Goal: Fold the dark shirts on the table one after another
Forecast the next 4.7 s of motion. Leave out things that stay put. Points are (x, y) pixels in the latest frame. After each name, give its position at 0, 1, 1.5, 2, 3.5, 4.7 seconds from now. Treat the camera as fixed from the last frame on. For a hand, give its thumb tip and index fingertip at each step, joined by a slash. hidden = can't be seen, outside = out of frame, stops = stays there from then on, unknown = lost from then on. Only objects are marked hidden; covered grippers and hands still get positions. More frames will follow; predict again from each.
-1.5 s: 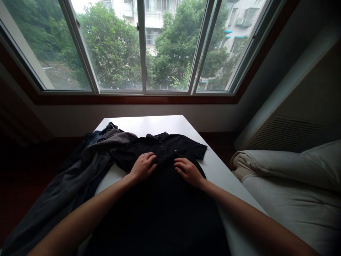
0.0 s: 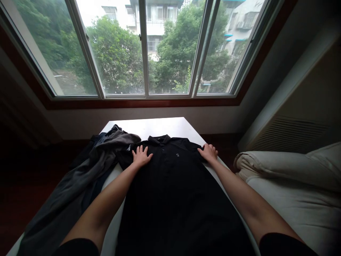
left hand: (152, 153)/(147, 147) (179, 151)/(177, 145) (172, 143)/(174, 143) (172, 151)/(174, 147) (173, 146)/(170, 140) (172, 142)/(175, 136)
right hand: (199, 149)/(204, 148) (202, 143)/(204, 138) (183, 143)/(183, 137) (181, 152)/(182, 148) (183, 154)/(186, 155) (191, 155)/(188, 150)

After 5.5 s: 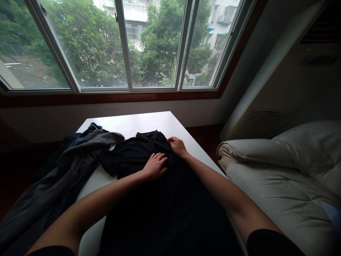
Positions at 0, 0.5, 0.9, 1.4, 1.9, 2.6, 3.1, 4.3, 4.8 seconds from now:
black polo shirt: (160, 186) (152, 182) (153, 183) (153, 182) (152, 183) (151, 183) (152, 183) (148, 184) (147, 184)
left hand: (167, 168)/(169, 159) (139, 156)/(139, 150) (112, 155)/(106, 151) (112, 146)/(113, 142) (146, 164)/(151, 154) (126, 162)/(125, 163) (125, 166)/(125, 163) (116, 165)/(122, 162) (116, 166)/(121, 161)
right hand: (170, 141)/(166, 141) (156, 142)/(157, 136) (157, 140)/(158, 135) (138, 146)/(137, 141) (146, 138)/(142, 137) (143, 135)/(143, 135) (140, 137)/(141, 132) (134, 144)/(134, 136) (141, 141)/(136, 138)

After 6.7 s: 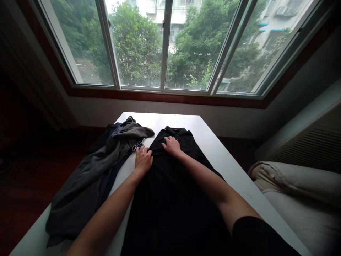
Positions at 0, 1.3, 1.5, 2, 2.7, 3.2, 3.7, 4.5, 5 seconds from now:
black polo shirt: (172, 182) (171, 183) (170, 182) (172, 181) (181, 186) (185, 186) (181, 181) (179, 182) (184, 181)
left hand: (153, 156)/(153, 154) (153, 155)/(152, 154) (152, 155)/(151, 154) (158, 162)/(157, 153) (166, 172)/(166, 160) (181, 194)/(185, 181) (200, 247)/(209, 217) outside/(208, 229) (183, 181)/(187, 179)
right hand: (162, 144)/(165, 139) (157, 141)/(157, 140) (155, 144)/(156, 139) (157, 141)/(158, 136) (198, 154)/(197, 148) (202, 153)/(201, 148) (191, 140)/(194, 140) (200, 140)/(201, 138) (194, 137)/(197, 137)

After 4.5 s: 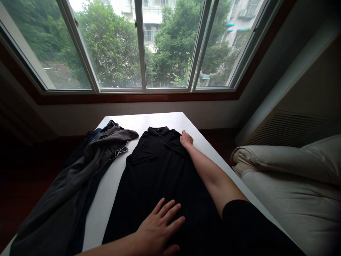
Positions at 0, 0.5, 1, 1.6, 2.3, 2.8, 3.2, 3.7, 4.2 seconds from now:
black polo shirt: (163, 179) (168, 178) (167, 176) (167, 176) (164, 175) (165, 179) (168, 179) (166, 171) (166, 173)
left hand: (177, 254)/(187, 220) (164, 178)/(167, 175) (172, 145)/(172, 143) (173, 143)/(177, 142) (159, 147)/(162, 151) (181, 164)/(182, 156) (176, 158)/(178, 156) (190, 170)/(193, 162) (203, 201)/(209, 186)
right hand: (181, 136)/(182, 134) (176, 133)/(179, 133) (182, 131)/(181, 127) (181, 131)/(177, 131) (167, 139)/(166, 135) (176, 137)/(178, 138) (177, 138)/(178, 139) (182, 137)/(182, 139) (181, 139)/(180, 139)

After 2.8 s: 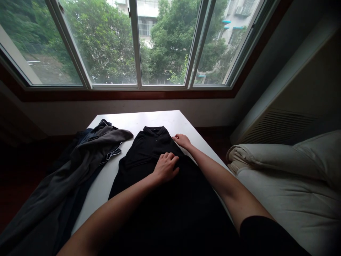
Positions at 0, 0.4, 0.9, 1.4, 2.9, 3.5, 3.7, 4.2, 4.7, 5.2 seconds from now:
black polo shirt: (161, 183) (164, 183) (162, 175) (161, 179) (157, 183) (154, 184) (148, 188) (144, 182) (147, 179) (139, 183)
left hand: (178, 168)/(179, 159) (172, 162)/(175, 159) (188, 174)/(191, 165) (202, 211)/(208, 192) outside (116, 249)/(127, 234) (97, 227)/(115, 217) (98, 216)/(90, 202) (139, 252)/(141, 253) outside
right hand: (172, 138)/(174, 139) (173, 139)/(174, 139) (178, 137)/(179, 139) (177, 139)/(176, 140) (182, 129)/(179, 127) (203, 133)/(202, 132) (193, 123)/(193, 123) (172, 126)/(171, 125) (181, 130)/(188, 130) (183, 134)/(187, 128)

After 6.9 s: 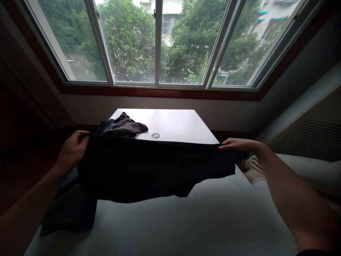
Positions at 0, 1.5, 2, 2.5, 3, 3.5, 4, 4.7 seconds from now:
black polo shirt: (159, 167) (178, 168) (184, 170) (188, 173) (171, 175) (161, 173) (164, 171) (172, 178)
left hand: (87, 135)/(90, 137) (135, 148)/(135, 143) (189, 162)/(185, 152) (206, 168)/(203, 157) (165, 154)/(169, 155) (144, 152)/(141, 144) (143, 151)/(141, 144) (144, 155)/(145, 150)

